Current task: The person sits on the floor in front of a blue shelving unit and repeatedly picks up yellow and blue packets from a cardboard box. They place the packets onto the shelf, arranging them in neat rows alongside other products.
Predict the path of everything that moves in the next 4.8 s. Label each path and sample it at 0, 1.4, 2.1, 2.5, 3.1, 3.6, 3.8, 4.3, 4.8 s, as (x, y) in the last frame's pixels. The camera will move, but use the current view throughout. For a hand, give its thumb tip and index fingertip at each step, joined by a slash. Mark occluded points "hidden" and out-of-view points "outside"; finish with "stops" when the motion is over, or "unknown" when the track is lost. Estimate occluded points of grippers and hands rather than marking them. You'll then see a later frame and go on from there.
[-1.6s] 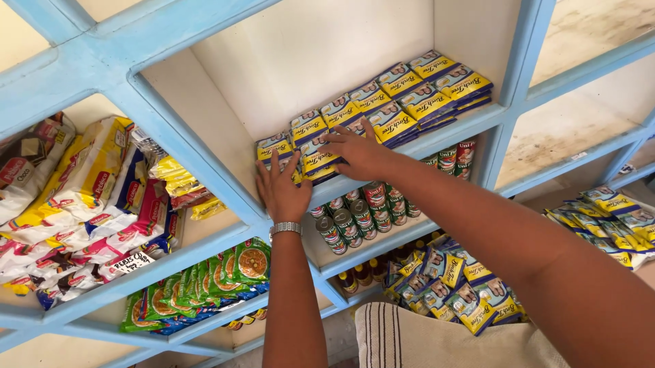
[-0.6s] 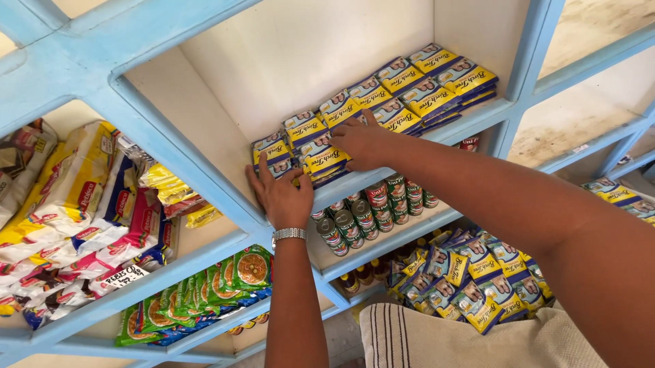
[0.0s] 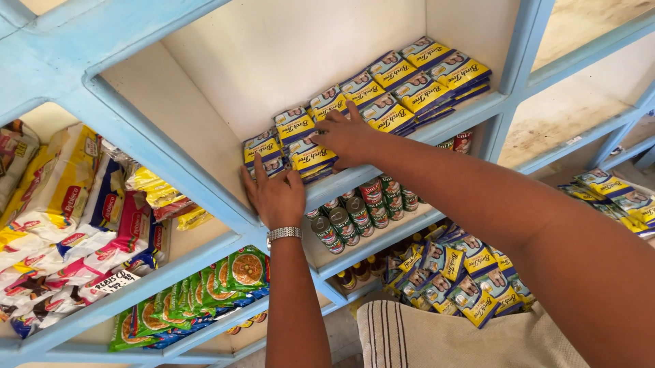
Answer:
left hand: (290, 172)/(291, 169) (318, 173)/(290, 147) (311, 169)/(291, 151) (311, 169)/(292, 152) (305, 169)/(288, 148) (297, 170)/(290, 147) stops
right hand: (341, 174)/(313, 140) (367, 159)/(332, 123) (380, 150)/(354, 113) (401, 138)/(370, 110) (403, 136)/(373, 103) (443, 120)/(408, 91) (439, 121)/(407, 90) (455, 109)/(425, 61) (464, 100)/(446, 65)

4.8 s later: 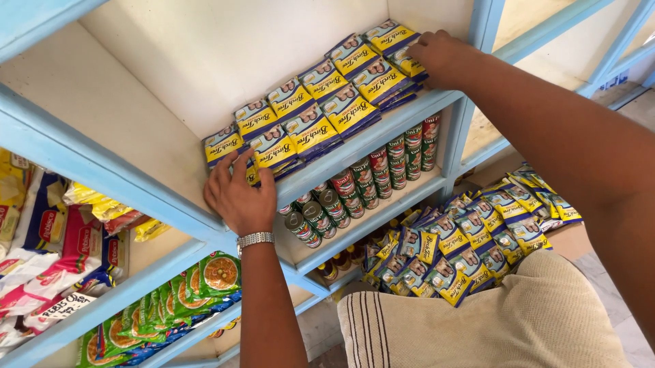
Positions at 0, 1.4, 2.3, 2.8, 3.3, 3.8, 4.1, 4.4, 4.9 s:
yellow and blue Birch Tree twin packet: hidden (460, 262) (478, 265) (434, 291) (448, 305) (413, 288) (385, 285) (360, 270) (267, 197)
left hand: (262, 169)/(251, 152) (429, 306)/(426, 290) (444, 292)/(446, 287) (429, 281)/(428, 276) (452, 308)/(449, 295) (399, 292)/(408, 281) (358, 285)/(363, 268) (343, 277)/(325, 254) (248, 197)/(213, 184)
right hand: (430, 85)/(408, 50) (469, 271)/(480, 246) (484, 259)/(485, 246) (459, 323)/(457, 298) (465, 296)/(465, 293) (446, 320)/(437, 304) (432, 315)/(426, 291) (411, 308)/(401, 289) (330, 239)/(315, 224)

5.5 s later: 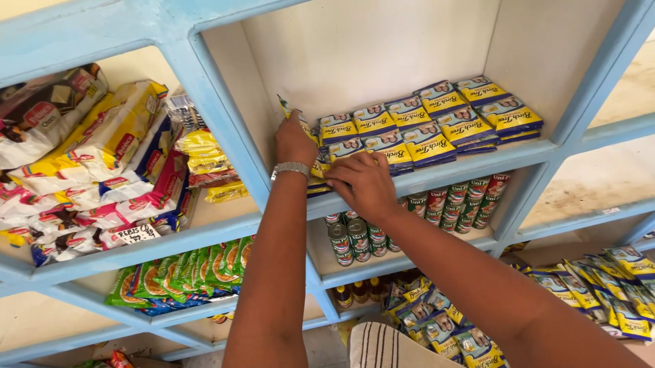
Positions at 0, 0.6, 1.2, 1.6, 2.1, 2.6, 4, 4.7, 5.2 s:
yellow and blue Birch Tree twin packet: (312, 148) (308, 137) (319, 136) (310, 140) (311, 140) (320, 146) stops
left hand: (303, 137)/(295, 109) (318, 143)/(302, 137) (315, 141)/(308, 123) (328, 167)/(316, 149) (328, 165)/(308, 142) (331, 162)/(315, 135) (428, 336)/(423, 314) (445, 345)/(449, 327) (447, 358)/(454, 334)
right hand: (331, 184)/(328, 176) (322, 196)/(325, 177) (332, 189)/(336, 176) (340, 180)/(336, 165) (344, 202)/(344, 174) (439, 276)/(434, 243) (493, 327)/(522, 310) (478, 335)/(488, 315) (483, 326)/(492, 318)

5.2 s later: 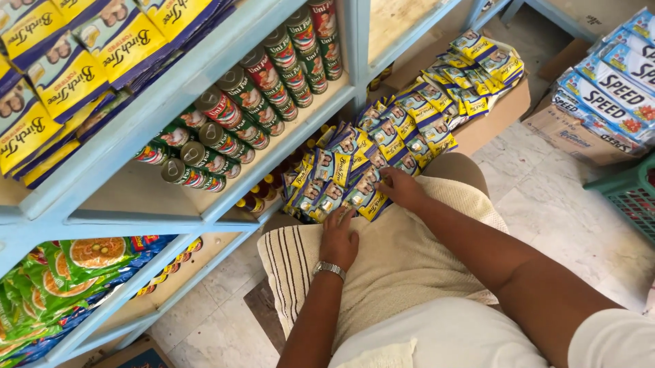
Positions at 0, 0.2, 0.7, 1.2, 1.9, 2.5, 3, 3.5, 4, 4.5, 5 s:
yellow and blue Birch Tree twin packet: (370, 184) (370, 184) (386, 173) (399, 193) (351, 239) (330, 222) (341, 229) (370, 230) (304, 204) outside outside
left hand: (355, 233)/(353, 210) (356, 235)/(355, 210) (356, 231)/(355, 214) (357, 220)/(360, 217) (332, 231)/(332, 219) (313, 224)/(321, 211) (337, 239)/(317, 209) (350, 240)/(342, 225) (286, 221)/(287, 203) outside (5, 104)/outside
right hand: (376, 185)/(382, 173) (375, 187)/(383, 183) (393, 170)/(388, 159) (415, 196)/(407, 178) (366, 244)/(360, 240) (367, 232)/(362, 223) (372, 223)/(361, 192) (384, 203)/(372, 199) (392, 203)/(371, 198) (389, 206)/(378, 201) (321, 169)/(312, 159)

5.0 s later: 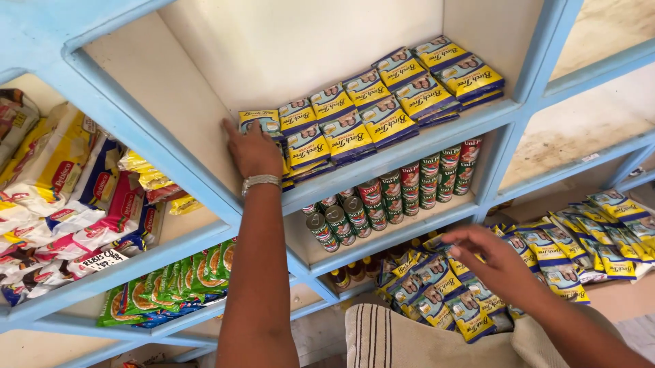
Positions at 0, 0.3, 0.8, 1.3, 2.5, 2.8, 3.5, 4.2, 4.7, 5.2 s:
yellow and blue Birch Tree twin packet: (260, 124) (259, 121) (255, 115) stops
yellow and blue Birch Tree twin packet: hidden hidden hidden hidden hidden hidden (543, 295) (543, 295) (535, 287) (539, 314)
left hand: (263, 133)/(257, 122) (274, 129)/(265, 112) (275, 121)/(264, 108) (279, 116)/(269, 100) (312, 159)/(288, 143) (313, 161)/(291, 138) (400, 295)/(396, 273) (459, 352)/(460, 335) (457, 352)/(458, 334) (460, 325)/(468, 324)
right hand: (454, 253)/(445, 242) (377, 179)/(367, 160) (325, 161)/(313, 131) (334, 158)/(325, 135) (335, 158)/(331, 137) (344, 167)/(337, 137) (557, 279)/(559, 263) (507, 304)/(511, 285) (519, 287)/(521, 280) (508, 333)/(505, 322)

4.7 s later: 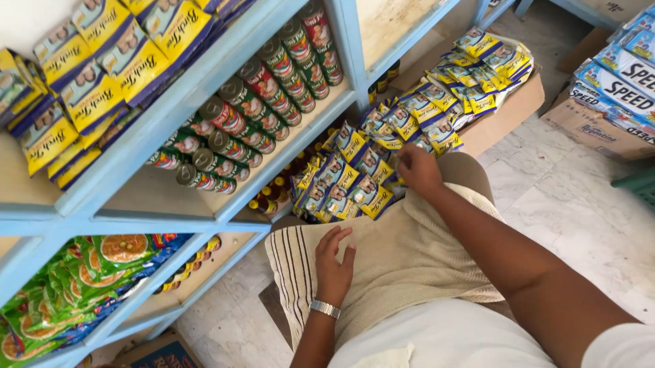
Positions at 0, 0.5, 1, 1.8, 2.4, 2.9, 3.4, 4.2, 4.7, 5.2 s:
yellow and blue Birch Tree twin packet: (387, 166) (357, 202) (318, 229) (258, 252) (284, 253) (288, 287) (278, 265) (267, 291) (284, 303) (267, 305)
left hand: (353, 247)/(351, 231) (347, 224)/(359, 218) (307, 228)/(317, 215) (280, 238)/(277, 222) (283, 236)/(303, 215) (324, 244)/(341, 221) (322, 248)/(325, 218) (324, 259)/(311, 220) (333, 254)/(330, 234) (306, 244)/(314, 231)
right hand: (399, 164)/(399, 156) (383, 214)/(377, 206) (366, 233)/(364, 203) (354, 238)/(358, 231) (367, 217)/(366, 210) (359, 250)/(357, 244) (360, 227)/(355, 198) (351, 243)/(345, 227) (355, 234)/(349, 221) (346, 240)/(338, 207)

